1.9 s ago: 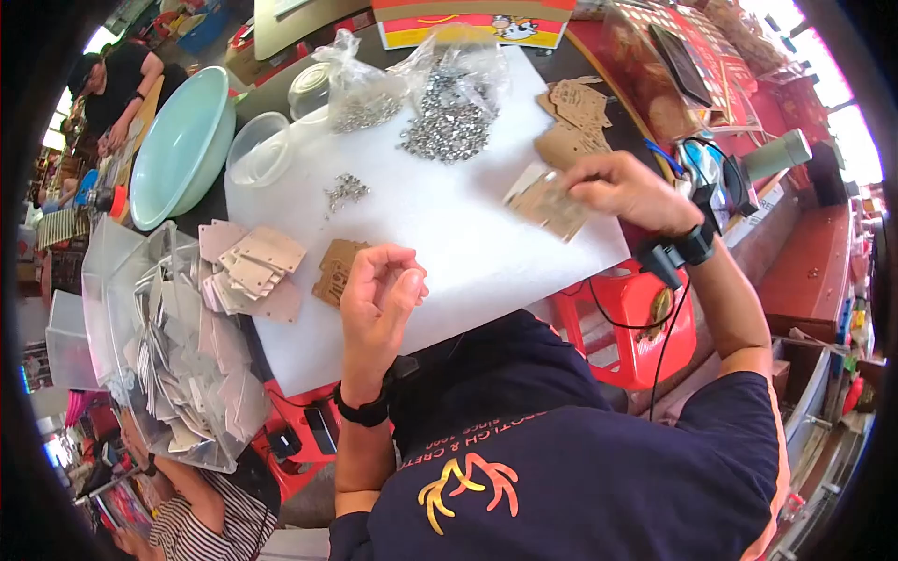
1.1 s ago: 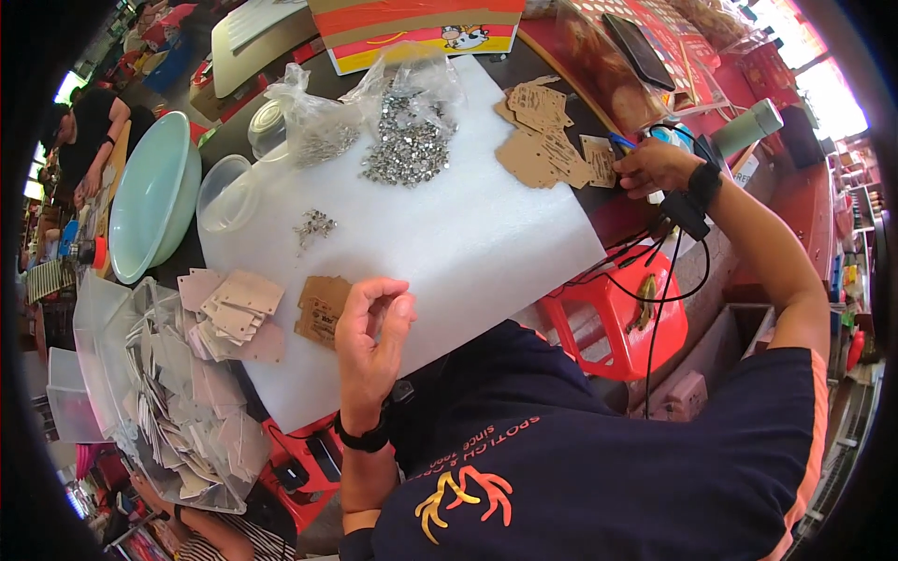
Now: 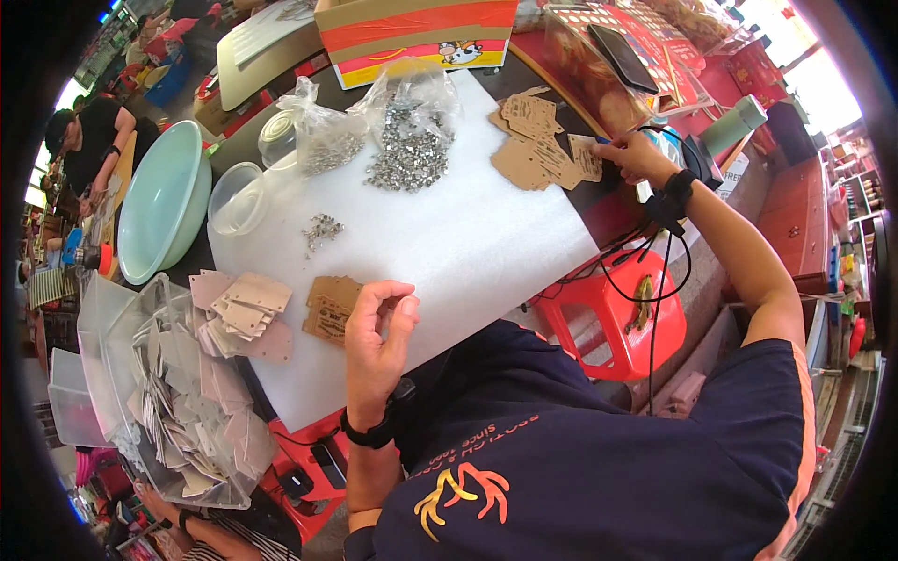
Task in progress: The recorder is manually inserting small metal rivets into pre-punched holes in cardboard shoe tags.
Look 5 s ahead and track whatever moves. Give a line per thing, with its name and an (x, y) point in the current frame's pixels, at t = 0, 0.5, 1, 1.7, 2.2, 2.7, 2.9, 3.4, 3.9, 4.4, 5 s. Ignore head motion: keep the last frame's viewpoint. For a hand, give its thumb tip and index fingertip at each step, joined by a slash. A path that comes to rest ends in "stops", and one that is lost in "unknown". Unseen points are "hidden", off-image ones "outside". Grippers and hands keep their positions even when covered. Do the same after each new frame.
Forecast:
riveted brown shoe tag with pale backing: (585, 157) (602, 143) (422, 255) (291, 352) (294, 350) (297, 348) (299, 344) (299, 339) (299, 333) (301, 295) (307, 277)
left hand: (408, 301)/(407, 289) (422, 301)/(423, 290) (439, 283)/(450, 263) (307, 357)/(311, 343) (313, 355)/(314, 339) (317, 353)/(314, 333) (317, 348)/(318, 329) unknown
right hand: (599, 152)/(613, 160) (611, 131)/(614, 134) (425, 226)/(423, 223) (325, 234)/(325, 230) (310, 250)/(313, 245) (318, 239)/(315, 236) (319, 230)/(319, 224) (309, 249)/(313, 239) (388, 232)/(391, 230) (351, 271)/(355, 280) (363, 273)/(356, 280)

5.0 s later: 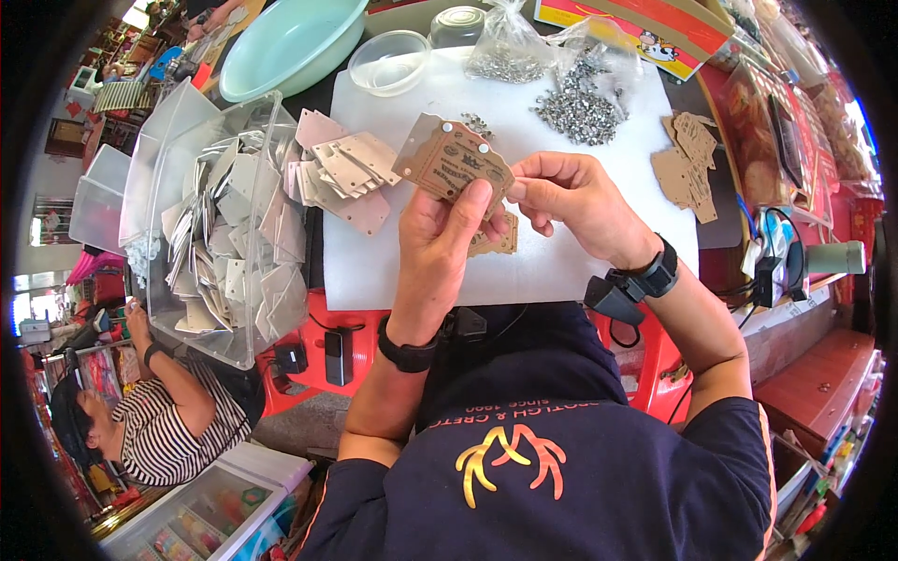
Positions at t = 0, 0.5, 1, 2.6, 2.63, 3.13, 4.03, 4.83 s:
riveted brown shoe tag with pale backing: (453, 161) (457, 162) (457, 162) (487, 186) (486, 187) (484, 189) (480, 183) (493, 162)
left hand: (479, 186)/(485, 168) (491, 183)/(487, 165) (489, 181)/(482, 163) (506, 206)/(497, 168) (505, 206)/(495, 168) (504, 206)/(493, 166) (498, 202)/(492, 169) (518, 184)/(511, 154)
right hand: (515, 187)/(499, 190) (523, 184)/(505, 192) (521, 179)/(500, 193) (562, 184)/(556, 191) (570, 180)/(566, 186) (616, 148)/(619, 144) (618, 195)/(623, 192) (548, 200)/(552, 194)

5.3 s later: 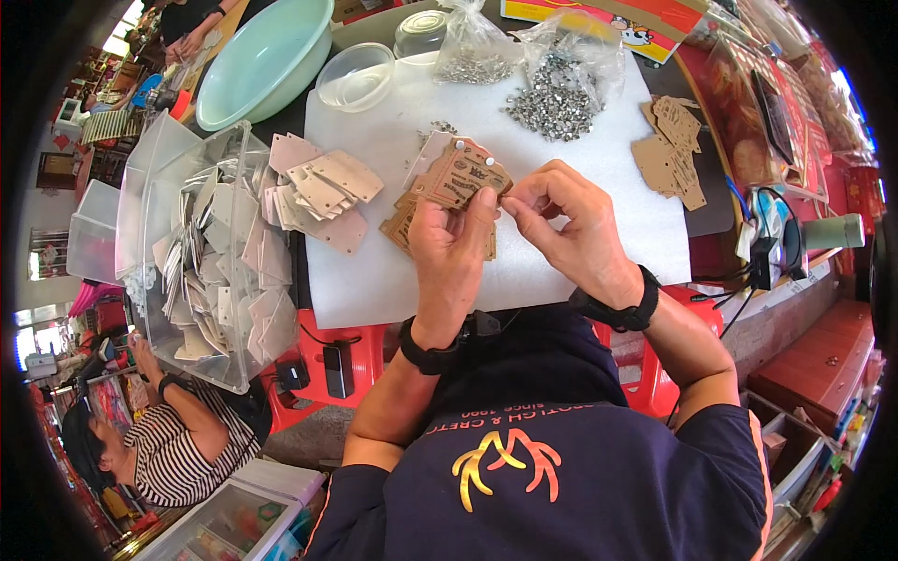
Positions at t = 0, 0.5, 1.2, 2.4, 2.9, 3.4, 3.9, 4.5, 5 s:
riveted brown shoe tag with pale backing: (460, 174) (462, 176) (464, 179) (486, 192) (690, 165) (714, 185) (713, 189) (708, 186) (713, 176)
left hand: (489, 194)/(478, 161) (490, 194)/(473, 160) (492, 197)/(478, 163) (514, 215)/(504, 181) (534, 228)/(533, 215) (524, 229)/(525, 215) (526, 229)/(525, 217) (525, 232)/(523, 219) (506, 234)/(505, 223)
right hand: (515, 208)/(519, 201) (516, 206)/(522, 198) (515, 210)/(518, 205) (528, 220)/(525, 220) (718, 188)/(707, 194) (727, 204)/(726, 208) (722, 210)/(723, 216) (724, 205)/(728, 219) (728, 186)/(735, 194)

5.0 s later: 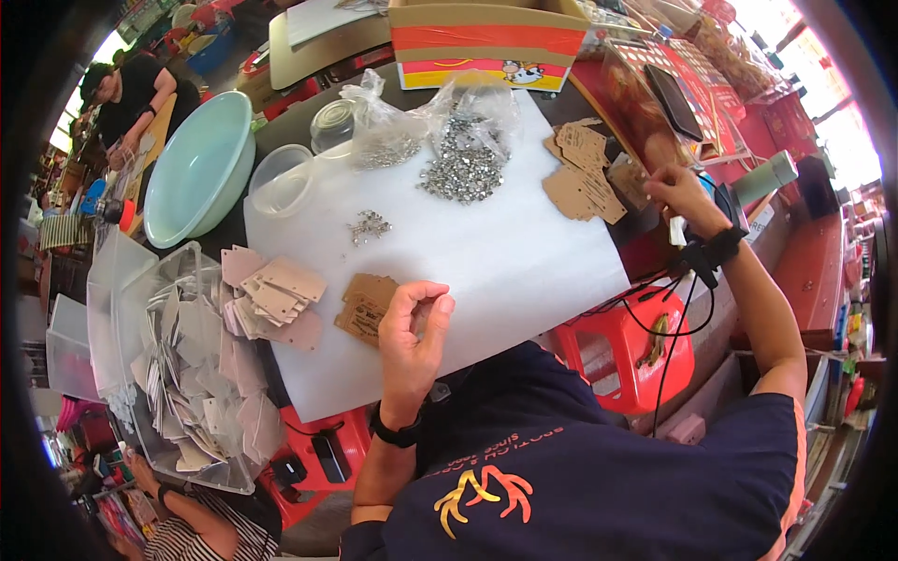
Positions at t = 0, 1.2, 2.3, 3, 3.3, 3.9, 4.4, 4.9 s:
brown printed cardboard shoe tag: hidden (377, 306) (365, 346) (325, 360) (299, 390) (321, 370) (325, 328) (343, 339)
pale grey backing card with holes: hidden hidden hidden (287, 289) (294, 280) (315, 245) (367, 261) (389, 269)
left hand: (446, 302)/(443, 292) (358, 336)/(357, 324) (347, 357)/(372, 337) (320, 364)/(322, 342) (294, 393)/(298, 373) (322, 374)/(323, 353) (326, 338)/(323, 320) (338, 350)/(328, 328)
right hand: (645, 186)/(654, 190) (405, 329)/(391, 280) (409, 337)/(421, 340) (367, 382)/(349, 378) (325, 290)/(298, 263) (341, 245)/(352, 256) (407, 254)/(401, 271) (442, 265)/(420, 248)

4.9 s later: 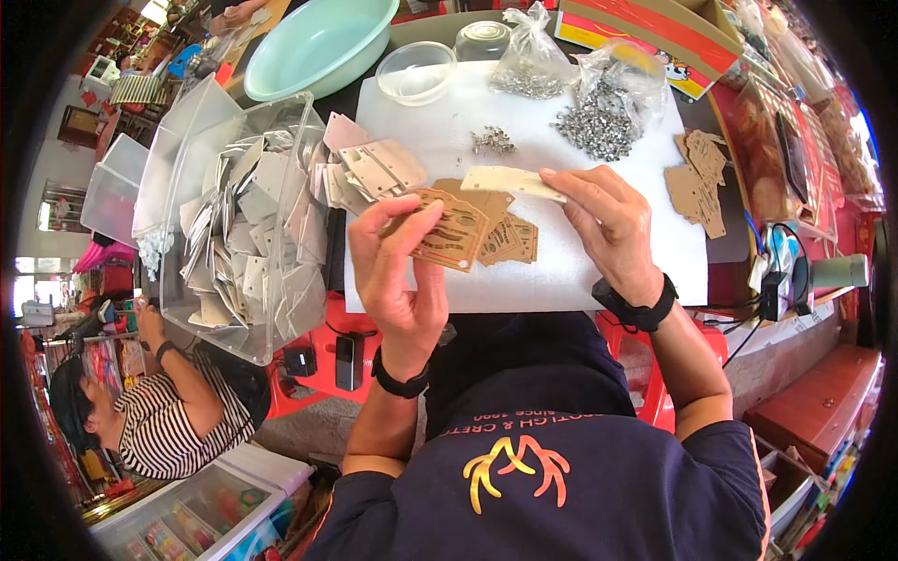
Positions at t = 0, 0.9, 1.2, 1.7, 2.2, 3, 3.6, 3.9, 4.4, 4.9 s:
brown printed cardboard shoe tag: (446, 229) (523, 224) (520, 225) (520, 203) (527, 207) (518, 225) (516, 228) (503, 224) (520, 224) (540, 227)
pale grey backing card with holes: (512, 182) (540, 239) (526, 242) (498, 214) (486, 207) (493, 195) (485, 199) (470, 199) (484, 207) (499, 203)
left hand: (434, 239)/(437, 211) (484, 243)/(505, 206) (495, 248)/(507, 209) (513, 235)/(475, 174) (454, 204)/(494, 173) (455, 194)/(507, 180) (484, 204)/(510, 180) (465, 208)/(490, 174) (484, 224)/(499, 177) (495, 221)/(523, 173)
right hand: (563, 200)/(552, 173) (559, 232)/(541, 193) (559, 205)/(529, 191) (551, 202)/(544, 184) (552, 211)/(550, 200) (534, 198)/(542, 199) (527, 203)/(538, 199) (527, 222)/(543, 220) (540, 233)/(533, 249) (573, 234)/(557, 246)

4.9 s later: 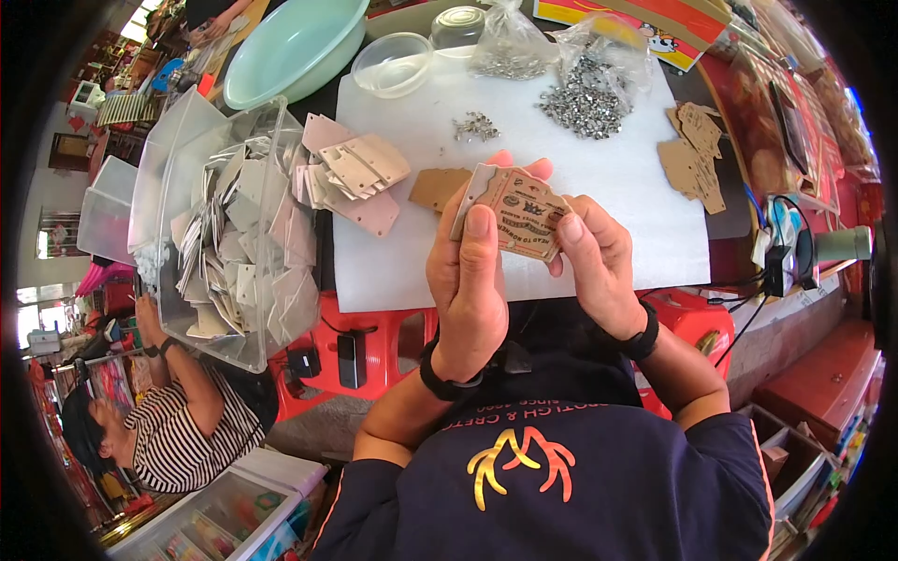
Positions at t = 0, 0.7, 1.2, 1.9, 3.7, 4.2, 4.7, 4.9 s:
brown printed cardboard shoe tag: (523, 213) (556, 206) (577, 213) (559, 202) (591, 192) (608, 193) (591, 191) (576, 193)
pale grey backing card with holes: (477, 192) (516, 180) (540, 205) (522, 184) (549, 166) (569, 166) (554, 168) (533, 159)
left hand: (471, 211)/(500, 159) (501, 192)/(527, 172) (509, 205)/(538, 171) (507, 200)/(537, 167) (584, 164)/(595, 147) (603, 173)/(604, 158) (590, 174)/(592, 162) (549, 164)/(576, 156)
right hand: (560, 218)/(544, 232) (586, 201)/(541, 197) (610, 196)/(542, 198) (591, 192)/(546, 195) (647, 170)/(586, 180) (660, 188)/(612, 185) (645, 170)/(588, 175) (634, 170)/(576, 180)

